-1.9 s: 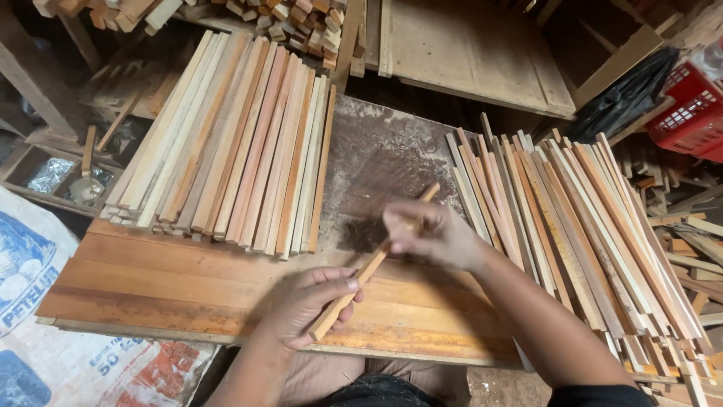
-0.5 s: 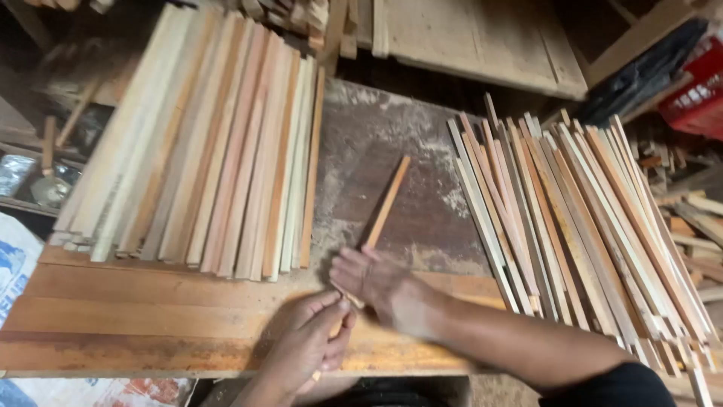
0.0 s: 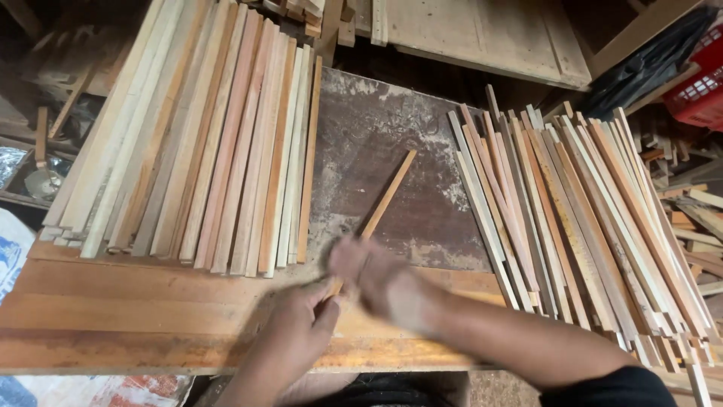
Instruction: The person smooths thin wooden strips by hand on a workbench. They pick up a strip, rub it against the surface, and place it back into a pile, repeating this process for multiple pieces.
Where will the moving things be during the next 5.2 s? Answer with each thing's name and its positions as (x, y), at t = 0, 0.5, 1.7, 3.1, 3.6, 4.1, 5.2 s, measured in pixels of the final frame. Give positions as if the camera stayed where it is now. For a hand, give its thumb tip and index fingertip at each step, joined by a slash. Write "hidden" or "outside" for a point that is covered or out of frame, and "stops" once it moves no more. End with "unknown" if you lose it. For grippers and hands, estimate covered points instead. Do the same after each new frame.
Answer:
orange-brown wooden strip: (357, 251) (360, 256) (360, 256) (356, 260) (358, 261) (339, 181) (285, 159)
small sanding block: hidden hidden hidden hidden (325, 287) (420, 109) (531, 233)
left hand: (338, 310)/(337, 280) (339, 305)/(339, 284) (330, 316)/(328, 295) (317, 316)/(310, 301) (318, 312)/(313, 304) (305, 275)/(299, 250) (491, 268)/(471, 269)
right hand: (373, 259)/(346, 256) (384, 246)/(370, 244) (400, 226)/(373, 220) (348, 285)/(333, 266) (356, 301)/(329, 286) (423, 133)/(413, 97) (525, 230)/(522, 212)

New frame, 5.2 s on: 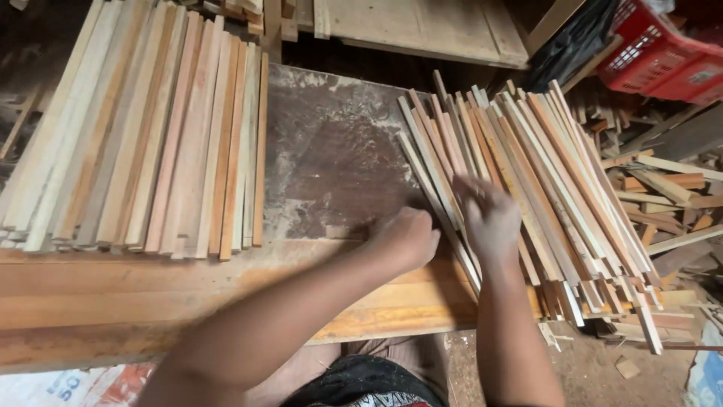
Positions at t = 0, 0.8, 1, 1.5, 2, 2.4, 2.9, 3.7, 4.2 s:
pale cream wooden strip: (438, 209) (389, 216) (344, 237) (305, 265) (301, 268) (302, 248) (299, 241) stops
small sanding block: (465, 192) (436, 261) (442, 252) (306, 237) (298, 251) (291, 262) (317, 217) (354, 149) (362, 148)
left hand: (437, 231)/(421, 236) (393, 219)/(385, 219) (357, 227)/(357, 238) (314, 289)/(318, 282) (305, 287)/(318, 279) (290, 288)/(299, 277) (277, 290)/(293, 298) (284, 288)/(286, 266) (279, 289)/(281, 274)
right hand: (460, 190)/(455, 174) (438, 268)/(426, 248) (441, 260)/(429, 239) (327, 246)/(311, 238) (328, 239)/(300, 233) (327, 244)/(297, 255) (322, 242)/(293, 246) (368, 159)/(343, 148) (385, 168)/(356, 145)

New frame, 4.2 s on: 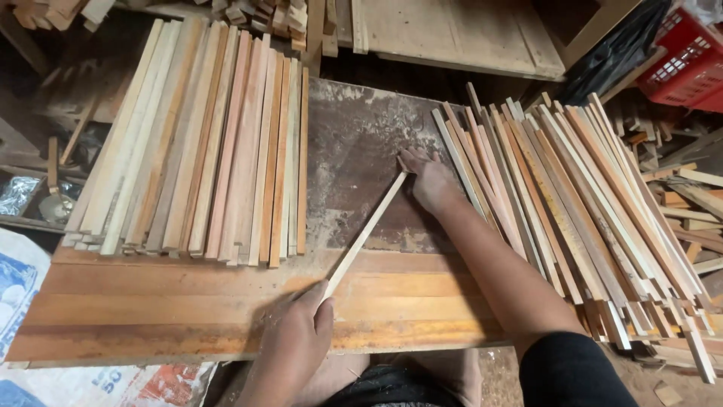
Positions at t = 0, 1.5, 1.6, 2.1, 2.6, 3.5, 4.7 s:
pale cream wooden strip: (351, 256) (345, 255) (346, 250) (350, 255) (347, 253) (355, 237) (354, 274)
left hand: (327, 301)/(327, 286) (319, 294)/(312, 282) (318, 295)/(312, 284) (317, 300)/(315, 289) (317, 299)/(314, 288) (331, 293)/(325, 282) (347, 297)/(361, 292)
right hand: (429, 185)/(401, 161) (420, 188)/(396, 171) (383, 197)/(374, 216) (404, 203)/(385, 213) (392, 191)/(382, 211) (424, 237)/(411, 207) (406, 248)/(364, 244)

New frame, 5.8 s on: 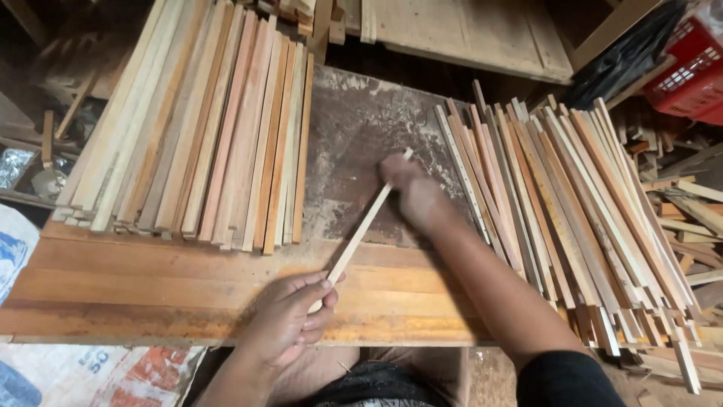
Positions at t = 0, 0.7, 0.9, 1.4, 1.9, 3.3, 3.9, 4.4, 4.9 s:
pale cream wooden strip: (352, 246) (352, 240) (353, 249) (358, 249) (357, 249) (361, 255) (348, 223) (271, 110) (272, 102)
small sanding block: hidden hidden hidden hidden hidden hidden (470, 138) (288, 95) (282, 90)
left hand: (330, 286)/(346, 281) (325, 287)/(326, 275) (328, 293)/(327, 276) (319, 298)/(319, 291) (318, 299)/(318, 287) (324, 301)/(321, 283) (310, 295)/(308, 276) (263, 183)/(267, 182) (260, 172)/(267, 175)
right hand: (396, 177)/(378, 168) (398, 182)/(384, 200) (373, 250)/(345, 252) (356, 271)/(328, 254) (348, 269)/(333, 248) (415, 212)/(405, 207) (463, 168)/(469, 121) (305, 107)/(277, 86) (296, 105)/(274, 76)

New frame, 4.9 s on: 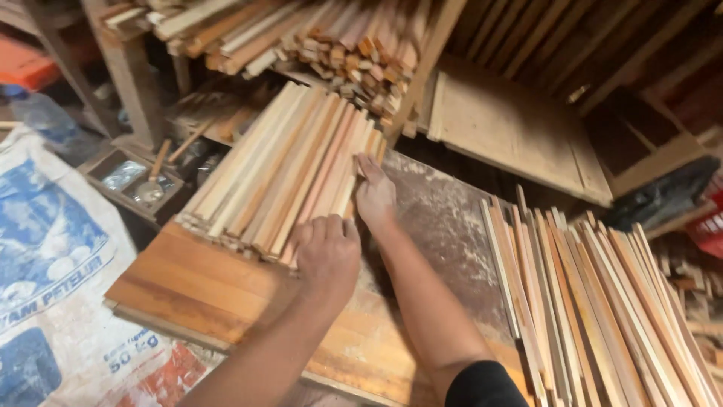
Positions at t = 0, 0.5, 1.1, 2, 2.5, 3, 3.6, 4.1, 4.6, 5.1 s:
pale cream wooden strip: (354, 175) (343, 200) stops
pinkish wooden strip: (522, 282) (522, 282) (535, 275) (412, 301) (399, 293) (392, 296) (396, 296) (393, 298) (390, 300) (388, 302)
small sanding block: (361, 167) (494, 301) (504, 337) (402, 309) hidden hidden hidden hidden hidden hidden
left hand: (342, 225)/(346, 229) (478, 290)/(465, 287) (539, 300)/(514, 290) (394, 344)/(401, 345) (379, 341)/(395, 324) (371, 327)/(374, 336) (375, 326)/(387, 317) (374, 320)/(394, 322) stops
right hand: (369, 181)/(359, 156) (495, 310)/(470, 291) (500, 349)/(485, 326) (413, 321)/(400, 303) (412, 302)/(383, 282) (391, 312)/(379, 294) (438, 242)/(422, 242) (402, 256)/(405, 261) (416, 266)/(397, 271) (391, 256)/(387, 270)

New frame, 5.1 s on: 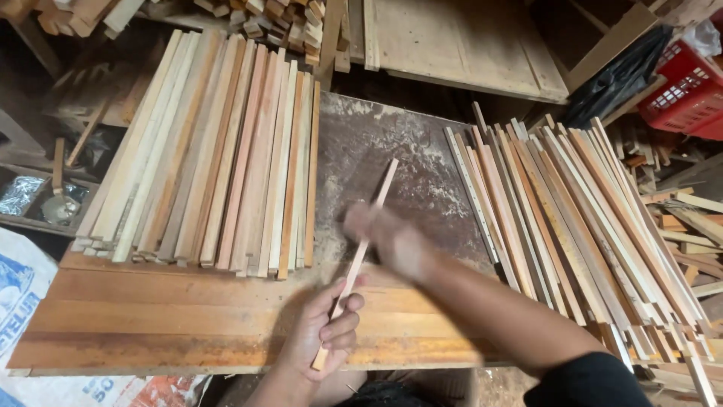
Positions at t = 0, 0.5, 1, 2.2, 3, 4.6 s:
pinkish wooden strip: (357, 262) (358, 259) (354, 263) (346, 269) (410, 196) (371, 241)
small sanding block: hidden hidden hidden (374, 167) (422, 249) hidden
left hand: (346, 284)/(366, 282) (346, 281)/(359, 280) (338, 285)/(348, 266) (333, 280)/(354, 256) (415, 292)/(397, 269) (356, 286)/(370, 275)
right hand: (348, 213)/(348, 229) (347, 223)/(344, 226) (376, 246)/(346, 235) (383, 165)/(364, 168) (393, 253)/(404, 259) (378, 235)/(367, 237)

